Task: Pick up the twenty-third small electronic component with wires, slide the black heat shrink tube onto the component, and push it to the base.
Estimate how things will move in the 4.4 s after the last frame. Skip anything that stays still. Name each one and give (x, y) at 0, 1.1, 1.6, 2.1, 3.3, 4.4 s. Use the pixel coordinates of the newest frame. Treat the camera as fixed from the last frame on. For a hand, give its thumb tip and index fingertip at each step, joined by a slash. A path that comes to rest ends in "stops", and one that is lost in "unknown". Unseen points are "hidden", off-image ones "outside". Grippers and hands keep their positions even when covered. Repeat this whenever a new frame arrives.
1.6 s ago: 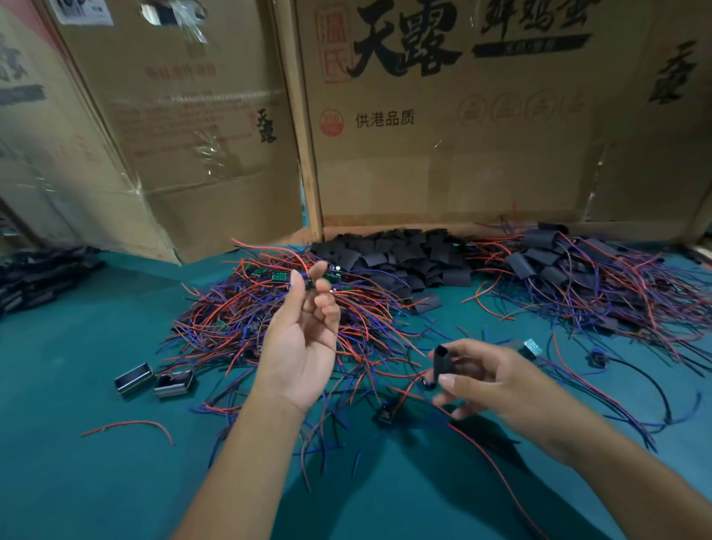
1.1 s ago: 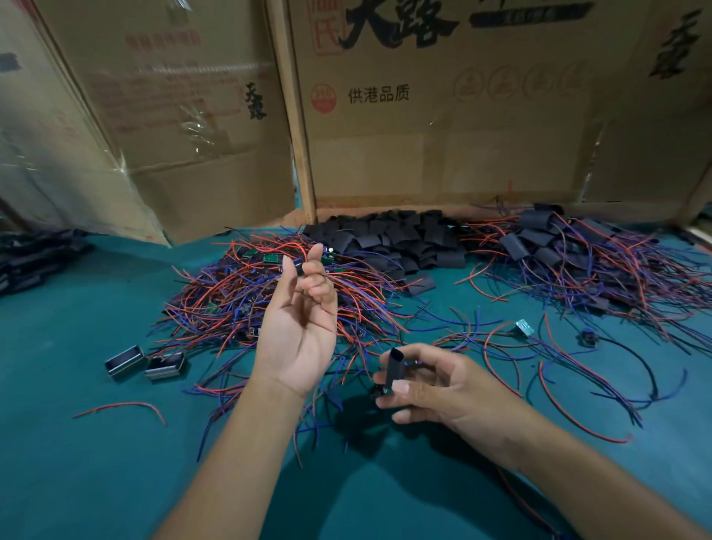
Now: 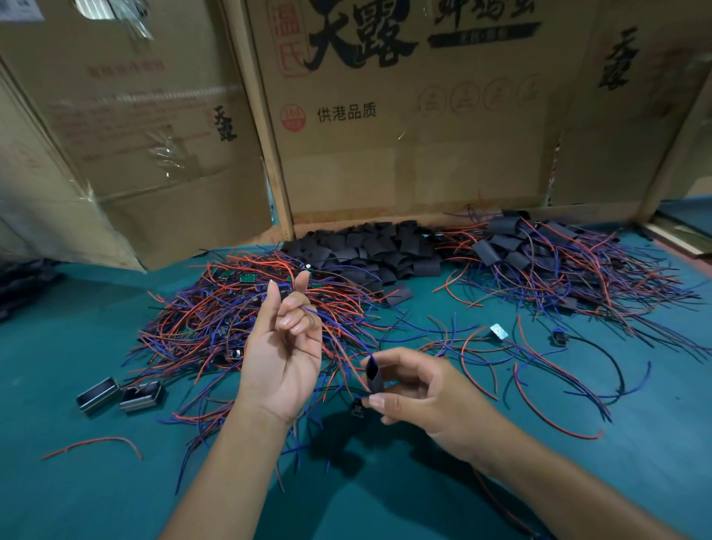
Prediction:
small circuit board with red and blue wires: (286, 294) (281, 290) (275, 290) (273, 289) (390, 324) (398, 345)
black heat shrink tube: (374, 375) (378, 395) (380, 394) (381, 391) (409, 333) (413, 351)
left hand: (281, 286)/(311, 278) (271, 280)/(300, 270) (267, 279)/(295, 269) (265, 277)/(294, 267) (389, 328)/(382, 314) (394, 350)/(402, 351)
right hand: (370, 404)/(365, 370) (379, 421)/(365, 385) (384, 415)/(366, 381) (382, 411)/(365, 382) (405, 354)/(395, 320) (404, 361)/(391, 325)

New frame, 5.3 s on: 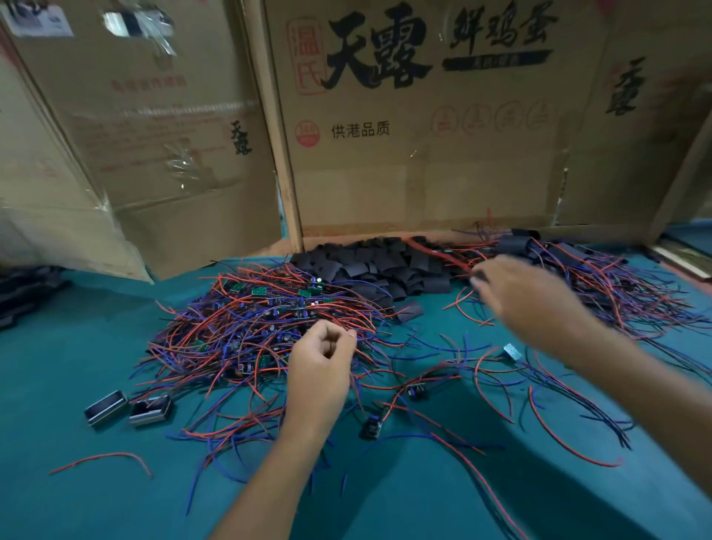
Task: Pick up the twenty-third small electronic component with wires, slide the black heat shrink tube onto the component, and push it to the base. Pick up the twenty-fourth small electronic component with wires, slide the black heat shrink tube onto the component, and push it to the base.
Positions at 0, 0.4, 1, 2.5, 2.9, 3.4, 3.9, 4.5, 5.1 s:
small circuit board with red and blue wires: hidden hidden hidden hidden (264, 239) (310, 295) (364, 320) (394, 331) (379, 366)
black heat shrink tube: hidden hidden (411, 292) (433, 376) (442, 366) (432, 372) (446, 352) (467, 331) (455, 345)
left hand: (349, 329)/(345, 352) (353, 348)/(341, 365) (372, 354)/(355, 362) (281, 299)/(259, 302) (289, 226)/(292, 243) (297, 294)/(298, 321) (358, 311)/(346, 340) (398, 333)/(401, 340) (410, 375)/(407, 362)
right hand: (476, 279)/(478, 275) (442, 254)/(455, 255) (416, 296)/(427, 304) (429, 371)/(421, 372) (440, 356)/(430, 360) (418, 385)/(418, 374) (448, 355)/(428, 336) (471, 327)/(446, 314) (458, 340)/(431, 326)

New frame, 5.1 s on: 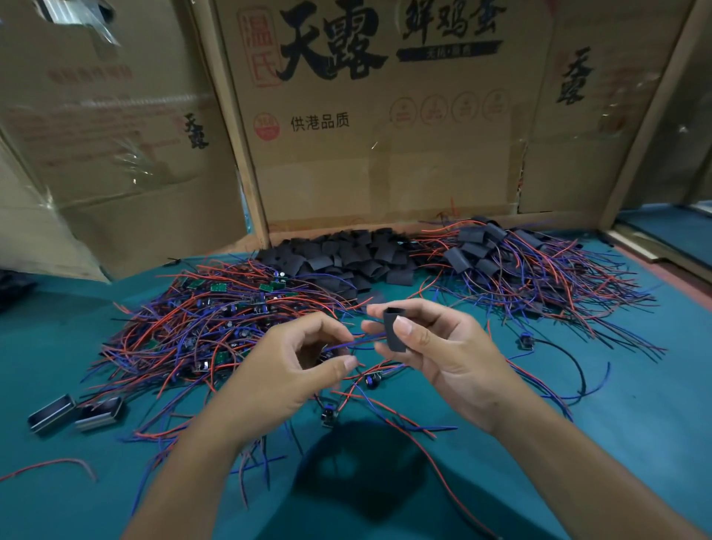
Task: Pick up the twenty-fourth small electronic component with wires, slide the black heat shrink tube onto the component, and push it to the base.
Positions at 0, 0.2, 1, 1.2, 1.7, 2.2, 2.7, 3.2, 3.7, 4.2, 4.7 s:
small circuit board with red and blue wires: (325, 354) (327, 363) (289, 349) (288, 351) (287, 348) (290, 355) (330, 370) (373, 342) stops
black heat shrink tube: (395, 330) (389, 336) (442, 297) (432, 310) (423, 313) (415, 321) (374, 363) (402, 340) (402, 350) (398, 346) (391, 347)
left hand: (356, 362)/(353, 349) (376, 354)/(364, 354) (338, 342)/(337, 353) (337, 346)/(336, 360) (335, 342)/(334, 357) (339, 356)/(335, 371) (348, 384)/(362, 323) (363, 349)/(364, 341) (359, 344)/(364, 346) (362, 350)/(362, 341) (366, 344)/(368, 338)
right hand: (396, 324)/(374, 312) (390, 329)/(370, 320) (434, 320)/(430, 291) (428, 328)/(420, 299) (411, 333)/(414, 303) (415, 333)/(402, 301) (368, 382)/(356, 347) (390, 358)/(387, 331) (388, 370)/(385, 351) (383, 361)/(379, 347) (379, 363)/(375, 352)

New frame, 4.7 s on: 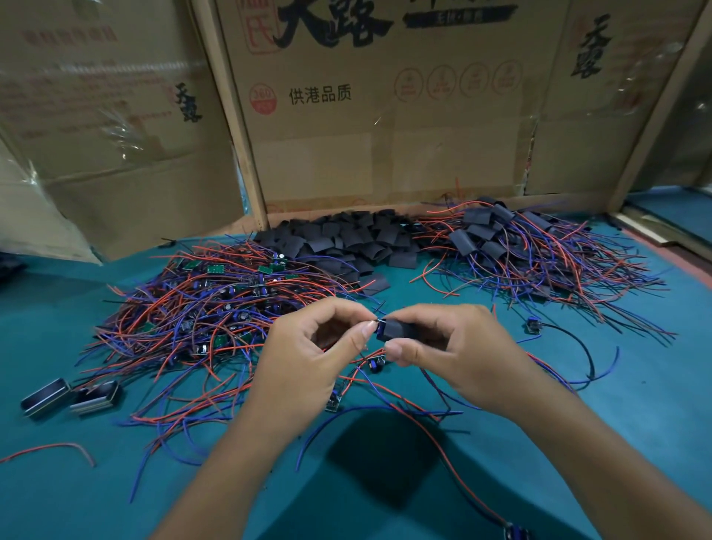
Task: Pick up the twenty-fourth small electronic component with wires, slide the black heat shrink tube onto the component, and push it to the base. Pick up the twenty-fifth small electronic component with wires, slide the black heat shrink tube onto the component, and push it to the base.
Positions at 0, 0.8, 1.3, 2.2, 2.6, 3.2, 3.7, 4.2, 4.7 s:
small circuit board with red and blue wires: (382, 330) (381, 340) (374, 348) hidden hidden hidden hidden hidden hidden
black heat shrink tube: (398, 331) (396, 340) (390, 352) hidden hidden hidden hidden hidden hidden
black heat shrink tube: hidden hidden hidden hidden hidden (368, 280) (381, 356) (409, 316) (403, 316)
left hand: (372, 327)/(375, 321) (373, 344)/(380, 339) (367, 344)/(362, 341) (302, 314)/(301, 309) (296, 317)/(294, 314) (345, 343)/(334, 297) (407, 380)/(395, 301) (275, 295)/(266, 279) (263, 271)/(264, 249)
right hand: (385, 347)/(381, 335) (379, 355)/(374, 337) (374, 360)/(375, 348) (500, 184)/(530, 183) (363, 257)/(389, 243) (374, 279)/(384, 289) (376, 336)/(370, 327) (390, 318)/(409, 302) (388, 320)/(406, 301)

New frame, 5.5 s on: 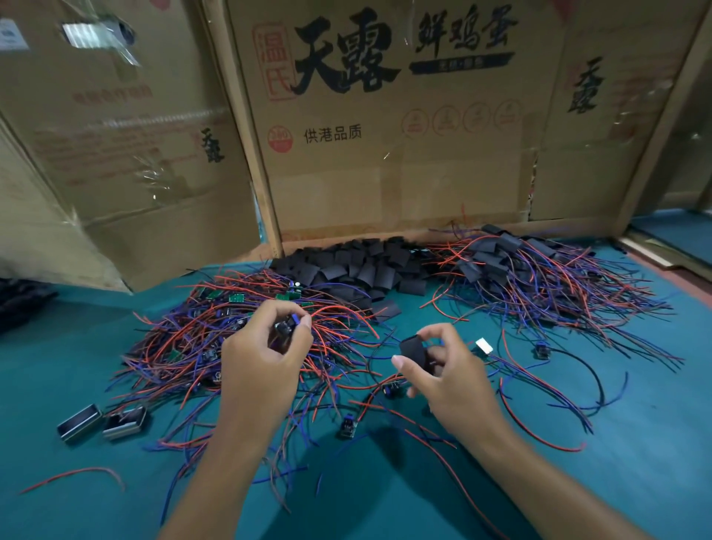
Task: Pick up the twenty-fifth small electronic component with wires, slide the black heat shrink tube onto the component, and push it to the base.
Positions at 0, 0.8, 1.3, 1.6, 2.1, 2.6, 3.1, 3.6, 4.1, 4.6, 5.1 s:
small circuit board with red and blue wires: (285, 330) (254, 317) (261, 320) (277, 321) (306, 341) (306, 363) (276, 339) (348, 362) (362, 362) (374, 359) (378, 364)
black heat shrink tube: (414, 355) (409, 353) (403, 341) (436, 336) (397, 379) (400, 391) (407, 345) (389, 378) (423, 352) (402, 367) (399, 371)
left hand: (308, 318)/(308, 325) (272, 304)/(277, 308) (279, 306)/(285, 307) (299, 310)/(300, 302) (330, 345)/(339, 337) (346, 357)/(349, 370) (307, 321)/(317, 328) (373, 357)/(372, 361) (367, 374)/(357, 364) (371, 362)/(373, 370) (380, 371)/(377, 381)
right hand: (393, 359)/(417, 343) (412, 341)/(367, 338) (396, 349)/(391, 340) (421, 331)/(418, 330) (388, 392)/(379, 383) (385, 405)/(377, 382) (398, 355)/(393, 335) (371, 395)/(366, 364) (405, 357)/(403, 352) (392, 382)/(386, 349) (387, 383)/(381, 353)

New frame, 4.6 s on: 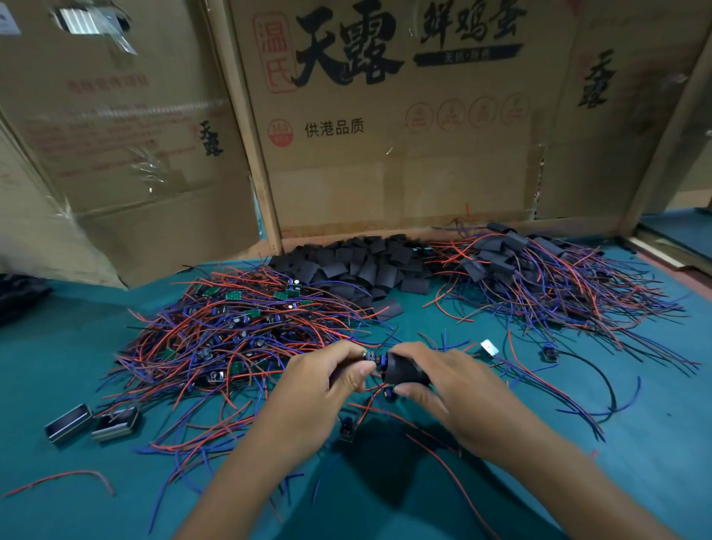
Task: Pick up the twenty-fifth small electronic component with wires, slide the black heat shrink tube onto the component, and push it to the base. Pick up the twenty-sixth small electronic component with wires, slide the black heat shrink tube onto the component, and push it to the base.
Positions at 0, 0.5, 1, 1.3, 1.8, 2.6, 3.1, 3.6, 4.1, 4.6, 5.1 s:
small circuit board with red and blue wires: (375, 361) (379, 366) (377, 373) (375, 374) (373, 378) (373, 382) hidden hidden hidden hidden hidden
black heat shrink tube: (404, 370) (401, 374) (395, 376) (394, 376) (393, 382) (396, 386) (442, 316) hidden hidden hidden hidden
black heat shrink tube: hidden hidden hidden hidden hidden hidden hidden hidden hidden (386, 278) (389, 371)
left hand: (372, 363)/(373, 372) (381, 373)/(377, 383) (375, 366)/(373, 389) (379, 369)/(377, 396) (376, 363)/(357, 395) (368, 383)/(366, 388) (348, 342)/(347, 372) (328, 349)/(308, 377) (331, 357)/(310, 382) (338, 358)/(317, 368) (405, 398)/(383, 344)
right hand: (393, 385)/(387, 350) (388, 386)/(382, 355) (385, 390)/(376, 353) (384, 389)/(374, 350) (380, 399)/(372, 363) (377, 411)/(372, 365) (425, 315)/(446, 325) (451, 236)/(456, 224) (368, 288)/(393, 294) (386, 278)/(396, 286) (383, 377)/(394, 373)

